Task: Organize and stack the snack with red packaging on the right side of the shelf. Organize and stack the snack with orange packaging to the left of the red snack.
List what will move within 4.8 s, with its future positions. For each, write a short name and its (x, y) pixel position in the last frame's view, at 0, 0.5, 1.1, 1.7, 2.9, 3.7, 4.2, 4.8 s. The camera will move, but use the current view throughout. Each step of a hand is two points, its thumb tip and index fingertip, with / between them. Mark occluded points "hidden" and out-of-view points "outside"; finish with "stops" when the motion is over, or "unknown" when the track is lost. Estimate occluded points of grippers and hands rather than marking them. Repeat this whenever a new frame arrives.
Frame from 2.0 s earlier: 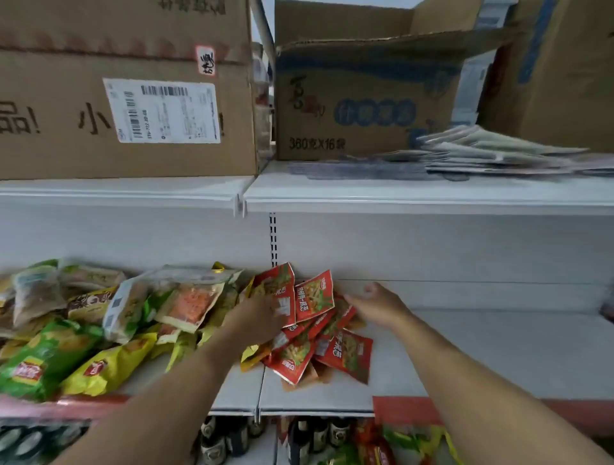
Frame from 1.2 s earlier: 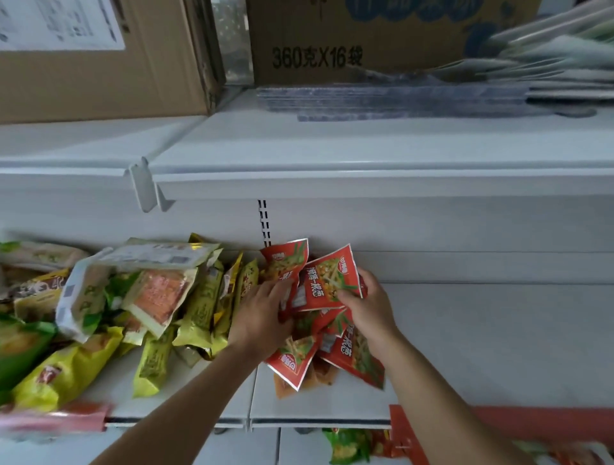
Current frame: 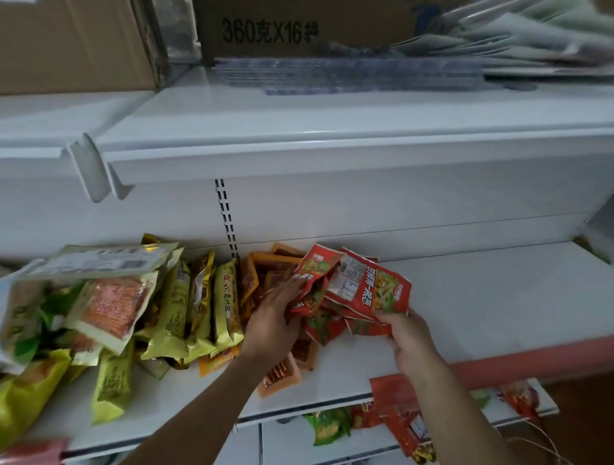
bunch of red snack packets: (347, 290) (317, 271) (365, 250) (510, 261) (519, 272) (530, 271) (529, 266) (529, 266)
bunch of orange snack packets: (278, 268) (278, 268) (278, 268) (278, 268) (278, 268) (278, 268) (278, 268) (286, 285)
left hand: (296, 312)/(302, 274) (286, 277)/(279, 253) (322, 264)/(317, 251) (481, 268)/(494, 238) (596, 288)/(556, 249) (573, 271)/(545, 249) (509, 271)/(486, 251) (333, 315)/(315, 274)
right hand: (371, 314)/(376, 300) (342, 296)/(343, 282) (401, 271)/(417, 247) (566, 268)/(577, 252) (596, 261)/(602, 248) (604, 247)/(608, 240) (509, 250)/(503, 239) (331, 288)/(328, 266)

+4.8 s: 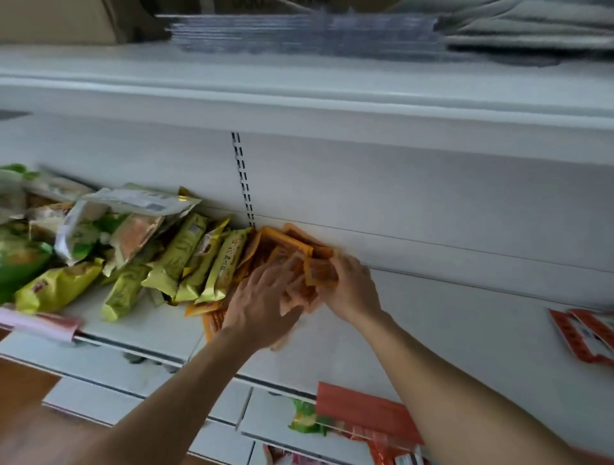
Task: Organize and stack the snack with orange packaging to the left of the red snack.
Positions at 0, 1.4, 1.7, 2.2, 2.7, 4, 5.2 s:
bunch of orange snack packets: (302, 268) (328, 292) (371, 302) (382, 303) (456, 327) (495, 336) (515, 344)
bunch of orange snack packets: hidden hidden hidden (298, 300) (345, 296) (361, 307) (361, 307)
left hand: (303, 306)/(300, 261) (310, 283)/(301, 258) (347, 299)/(350, 281) (343, 315)/(322, 260) (387, 315)/(385, 272) (532, 346)/(514, 308) (545, 328)/(531, 302)
right hand: (317, 281)/(326, 258) (300, 305)/(318, 270) (355, 306)/(375, 284) (383, 322)/(379, 287) (464, 325)/(462, 314) (525, 321)/(547, 284) (567, 312)/(564, 296)

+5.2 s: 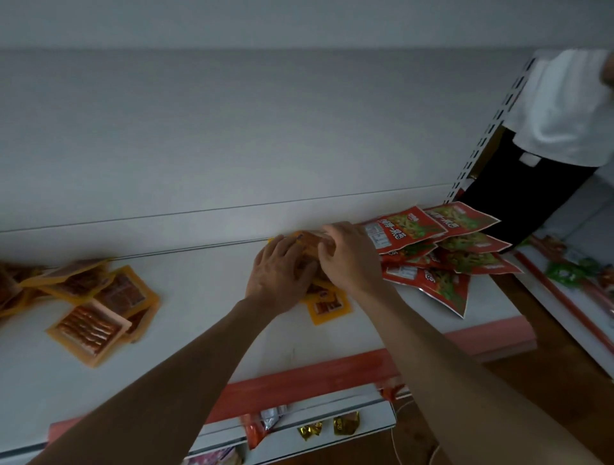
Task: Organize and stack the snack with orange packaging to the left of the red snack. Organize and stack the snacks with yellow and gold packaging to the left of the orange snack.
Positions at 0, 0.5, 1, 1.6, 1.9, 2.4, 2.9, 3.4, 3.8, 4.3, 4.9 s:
bunch of orange snack packets: (317, 278) (311, 276) (329, 273) (329, 273) (329, 273) (329, 273) (329, 273) (329, 273) (329, 273) (329, 273) hidden
bunch of orange snack packets: (101, 312) (101, 312) (101, 312) (80, 297) (86, 299) (112, 292) (123, 309) (248, 283) (346, 284) (341, 280) (333, 279)
bunch of orange snack packets: outside outside outside (17, 287) (40, 289) (52, 285) (59, 286) (190, 242) (305, 271) (303, 288) (296, 284)
left hand: (312, 261)/(305, 240) (291, 263)/(291, 250) (100, 293)/(94, 267) (31, 335)/(27, 294) (43, 308)/(17, 266) (35, 323)/(45, 289) (32, 315)/(57, 280) (165, 277)/(169, 243) (310, 320)/(327, 287) (328, 314)/(309, 264) (259, 298)/(253, 275)
right hand: (322, 241)/(323, 227) (314, 251)/(317, 246) (130, 291)/(151, 251) (62, 318)/(83, 285) (55, 327)/(102, 278) (113, 306)/(121, 279) (120, 303)/(125, 276) (242, 269)/(254, 245) (341, 272)/(349, 247) (335, 287)/(335, 266) (283, 268)/(290, 260)

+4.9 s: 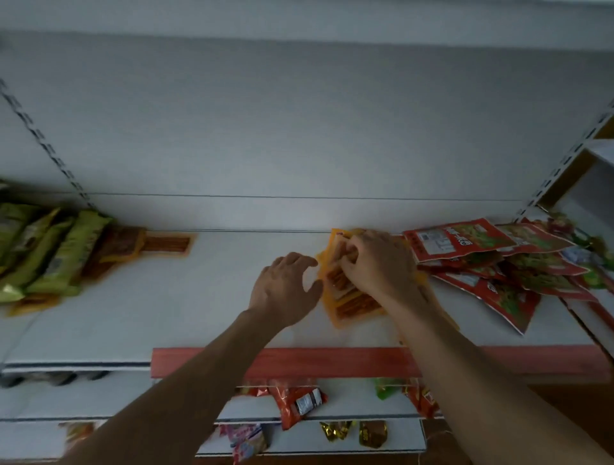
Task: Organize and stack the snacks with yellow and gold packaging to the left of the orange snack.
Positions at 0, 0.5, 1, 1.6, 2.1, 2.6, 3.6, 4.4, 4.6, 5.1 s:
bunch of orange snack packets: (139, 244) (139, 244) (157, 244) (173, 247) (184, 251) (202, 254) (208, 257) (243, 256) (244, 258) (236, 270)
bunch of orange snack packets: hidden hidden hidden (18, 287) (46, 270) (81, 271) (91, 275) (158, 267) (162, 266) (153, 251)
yellow-green snack bar: (73, 253) (73, 253) (60, 242) (42, 239) (30, 244) (16, 250) (16, 250) (128, 249) (135, 256) (147, 265)
left hand: (321, 278)/(315, 258) (121, 274)/(117, 252) (70, 289)/(74, 255) (93, 287)/(83, 242) (94, 275)/(88, 240) (82, 281)/(94, 253) (91, 290)/(108, 265) (139, 273)/(147, 244) (139, 271)/(151, 243) (142, 265)/(138, 236)
right hand: (343, 255)/(349, 250) (151, 268)/(158, 246) (83, 274)/(101, 235) (117, 262)/(129, 242) (122, 266)/(146, 250) (140, 267)/(175, 248) (159, 261)/(192, 238) (200, 271)/(228, 243) (196, 276)/(228, 245) (206, 283)/(224, 252)

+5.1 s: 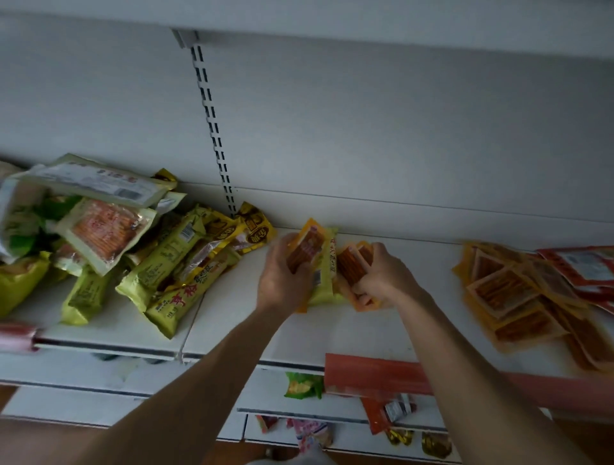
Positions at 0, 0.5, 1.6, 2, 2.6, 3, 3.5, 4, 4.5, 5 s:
bunch of orange snack packets: (359, 273) (358, 271) (563, 255) (529, 261) (541, 269) stops
bunch of orange snack packets: (305, 251) (318, 262) (529, 251) (500, 260) (505, 282) stops
yellow-green snack bar: (326, 268) (345, 282) (322, 265) (322, 265) (322, 265) (322, 265) (308, 258) (312, 257) (336, 264) (403, 267)
bunch of yellow-green snack bars: (163, 257) (163, 257) (163, 257) (163, 257) (163, 257) (163, 257) (187, 242) (253, 263) (274, 263) (305, 227)
yellow-green snack bar: (190, 292) (190, 292) (190, 292) (190, 292) (190, 292) (190, 292) (244, 276) (271, 302) (316, 280) (389, 266)
gold snack pouch: (206, 249) (206, 249) (206, 249) (206, 249) (206, 249) (224, 249) (248, 249) (281, 252) (298, 260) (301, 259)
left hand: (303, 265)/(301, 236) (324, 274)/(315, 247) (546, 252)/(512, 227) (532, 281)/(514, 255) (462, 269)/(456, 253) (264, 267)/(251, 238) (249, 284)/(235, 241) (242, 255)/(236, 229) (278, 289)/(266, 238) (310, 257)/(289, 201)
right hand: (357, 288)/(368, 257) (366, 285)/(365, 258) (588, 256)/(590, 247) (542, 271)/(534, 257) (475, 243)/(473, 233) (300, 288)/(326, 244) (302, 277)/(311, 245) (253, 287)/(287, 251) (291, 293)/(323, 251) (373, 284)/(407, 248)

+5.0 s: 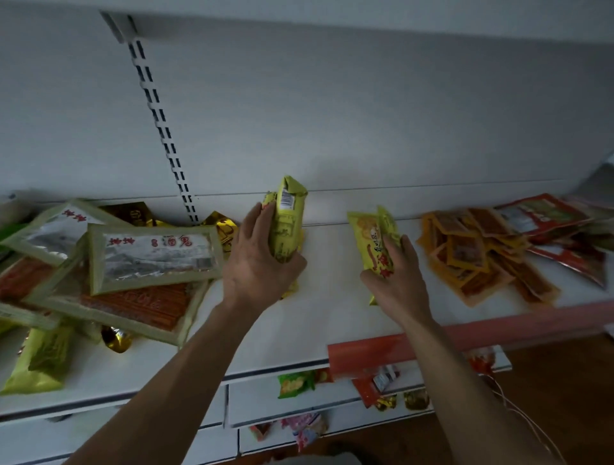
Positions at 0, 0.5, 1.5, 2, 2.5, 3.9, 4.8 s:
yellow-green snack bar: (382, 247) (416, 235) (431, 238) stops
bunch of yellow-green snack bars: (286, 225) (385, 236) (385, 243) stops
yellow-green snack bar: (371, 249) (405, 237) (413, 241) stops
gold snack pouch: (285, 258) (292, 255) (292, 255) (261, 243) (219, 261) (264, 215) (165, 245)
pale green-edged spicy strip packets: (139, 270) (139, 270) (139, 270) (202, 278) (179, 272) (192, 232) (80, 237)
left hand: (298, 254)/(266, 201) (401, 241)/(383, 211) (290, 257)/(287, 244) (226, 289)/(204, 259) (166, 269)/(144, 223) (166, 213)/(156, 211) (28, 225)/(19, 233)
right hand: (360, 269)/(383, 230) (403, 239)/(408, 210) (286, 250)/(289, 228) (255, 256)/(257, 239) (185, 324)/(221, 255) (269, 223)/(275, 209) (162, 243)/(180, 238)

